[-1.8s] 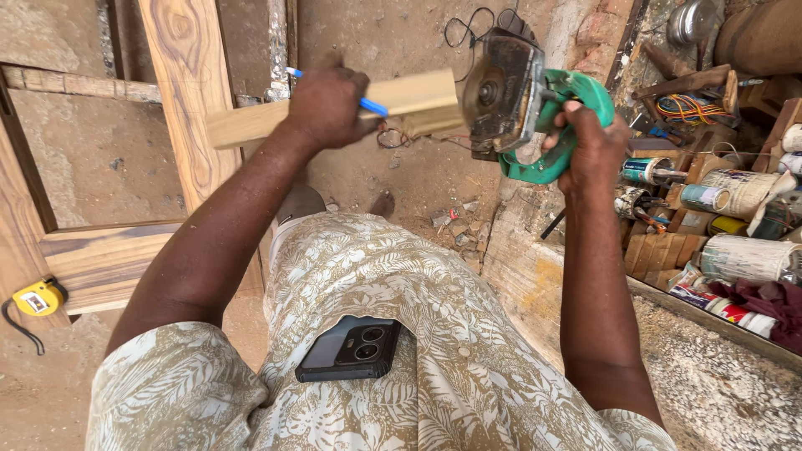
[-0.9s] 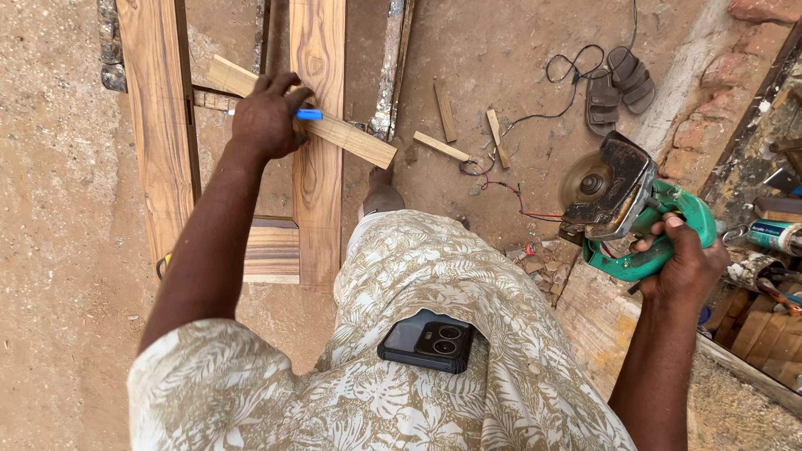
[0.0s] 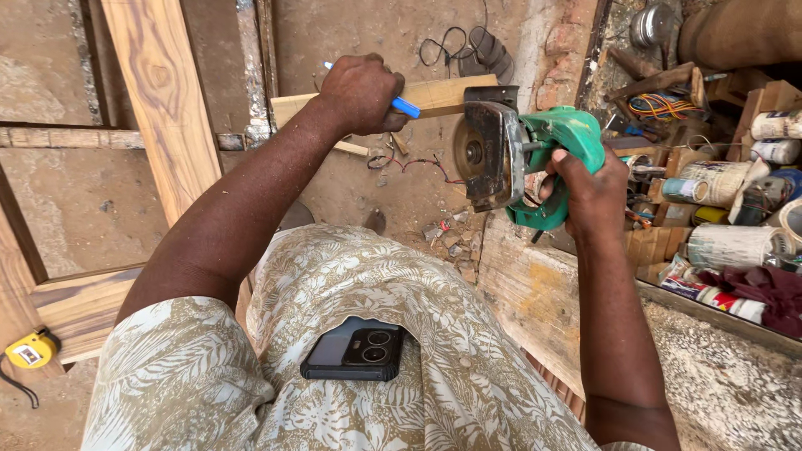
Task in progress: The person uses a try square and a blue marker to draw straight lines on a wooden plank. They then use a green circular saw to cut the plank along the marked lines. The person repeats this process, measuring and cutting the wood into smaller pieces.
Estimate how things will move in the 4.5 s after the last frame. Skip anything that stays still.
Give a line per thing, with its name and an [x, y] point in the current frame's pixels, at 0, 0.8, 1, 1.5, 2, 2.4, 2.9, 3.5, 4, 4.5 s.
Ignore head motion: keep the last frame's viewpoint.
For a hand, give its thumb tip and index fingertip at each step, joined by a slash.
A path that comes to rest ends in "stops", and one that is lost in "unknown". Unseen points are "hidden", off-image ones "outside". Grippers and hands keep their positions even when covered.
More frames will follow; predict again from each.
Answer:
green circular saw: [524, 157] [511, 162] [508, 163] [504, 158] [492, 152] [490, 146] [494, 142] [553, 154] [582, 244] [569, 220]
blue marker: [402, 106] [414, 119] [413, 120] [412, 123] [403, 133] [403, 139] [403, 145] [365, 113] [284, 100] [280, 117]
short wooden strip: [382, 101] [376, 114] [374, 114] [370, 114] [362, 121] [362, 128] [363, 131] [367, 106] [315, 111] [304, 138]
left hand: [396, 118]/[379, 101] [399, 130]/[387, 110] [399, 133]/[388, 111] [395, 132]/[382, 117] [388, 139]/[376, 124] [386, 143]/[373, 129] [393, 152]/[377, 130] [377, 127]/[372, 90] [332, 117]/[312, 95] [312, 139]/[296, 126]
right hand: [559, 155]/[558, 152] [543, 155]/[541, 151] [542, 156]/[540, 150] [538, 151]/[535, 151] [526, 146]/[523, 147] [523, 140]/[522, 139] [523, 135]/[522, 134] [589, 160]/[585, 159] [606, 271]/[599, 270] [563, 253]/[562, 248]

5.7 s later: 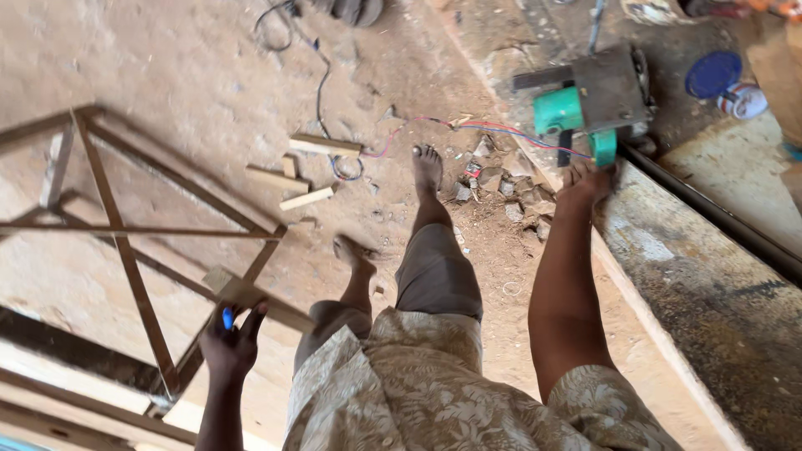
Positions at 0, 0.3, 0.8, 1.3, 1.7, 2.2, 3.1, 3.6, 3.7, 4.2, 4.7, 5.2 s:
green circular saw: [589, 106] [574, 128] [574, 128] [574, 128] [574, 128] [574, 128] hidden hidden hidden hidden hidden hidden
blue marker: [228, 318] [246, 278] [272, 245] [314, 207] [312, 185] [288, 222] outside outside outside outside outside [222, 450]
short wooden strip: [257, 301] [283, 262] [334, 161] [351, 129] [344, 134] [310, 159] outside outside outside outside outside [133, 436]
short wooden strip: [326, 145] [326, 145] [326, 145] [341, 145] [334, 150] [299, 178] outside outside outside outside outside outside
short pale wooden strip: [307, 198] [307, 198] [307, 198] [322, 205] [314, 184] [315, 204] outside outside outside [222, 427] [242, 432] [227, 409]
short brown wooden strip: [277, 179] [277, 179] [277, 179] [277, 179] [277, 179] [281, 203] outside outside outside outside outside outside
left hand: [263, 307]/[247, 299] [281, 263]/[272, 269] [285, 236]/[291, 247] [322, 199]/[324, 214] [322, 178]/[316, 192] [299, 216]/[301, 203] outside outside outside outside outside outside/[219, 439]
right hand: [619, 153]/[589, 157] [433, 200]/[437, 181] [358, 189]/[356, 163] [375, 158]/[373, 134] [359, 171]/[358, 139] [332, 210]/[326, 166] outside outside outside outside outside [148, 442]/[131, 423]

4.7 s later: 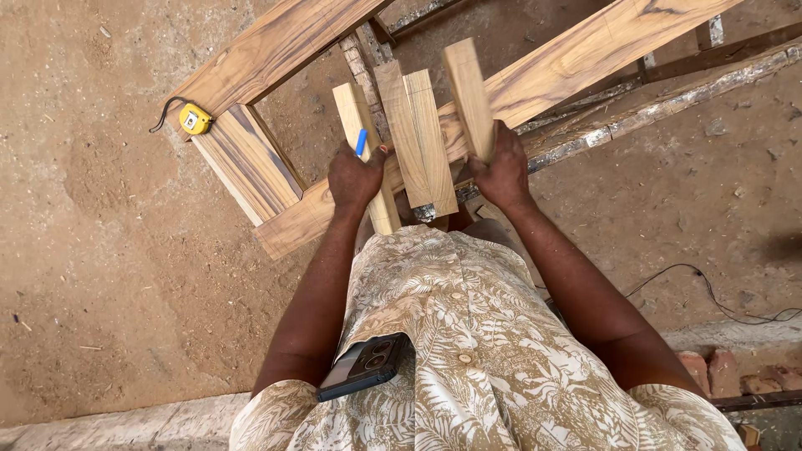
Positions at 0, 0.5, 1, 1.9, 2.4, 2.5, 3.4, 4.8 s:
blue marker: [361, 143] [362, 135] [364, 123] [370, 129] [372, 127] [372, 128] [366, 124] [428, 81]
short wooden strip: [471, 106] [407, 111] [403, 106] [364, 93] [359, 101] [361, 103] [340, 103] [296, 104]
short pale wooden strip: [367, 158] [383, 147] [381, 143] [379, 138] [378, 135] [377, 135] [381, 134] [273, 143]
left hand: [384, 149]/[358, 150] [389, 147]/[370, 133] [393, 130]/[363, 132] [401, 141]/[366, 127] [401, 140]/[364, 124] [401, 140]/[363, 123] [396, 137]/[371, 127] [430, 105]/[428, 99]
right hand: [469, 158]/[489, 123] [465, 163]/[477, 151] [480, 157]/[491, 138] [471, 163]/[489, 129] [485, 144]/[492, 121] [475, 143]/[487, 112] [475, 129]/[481, 99] [603, 197]/[616, 181]

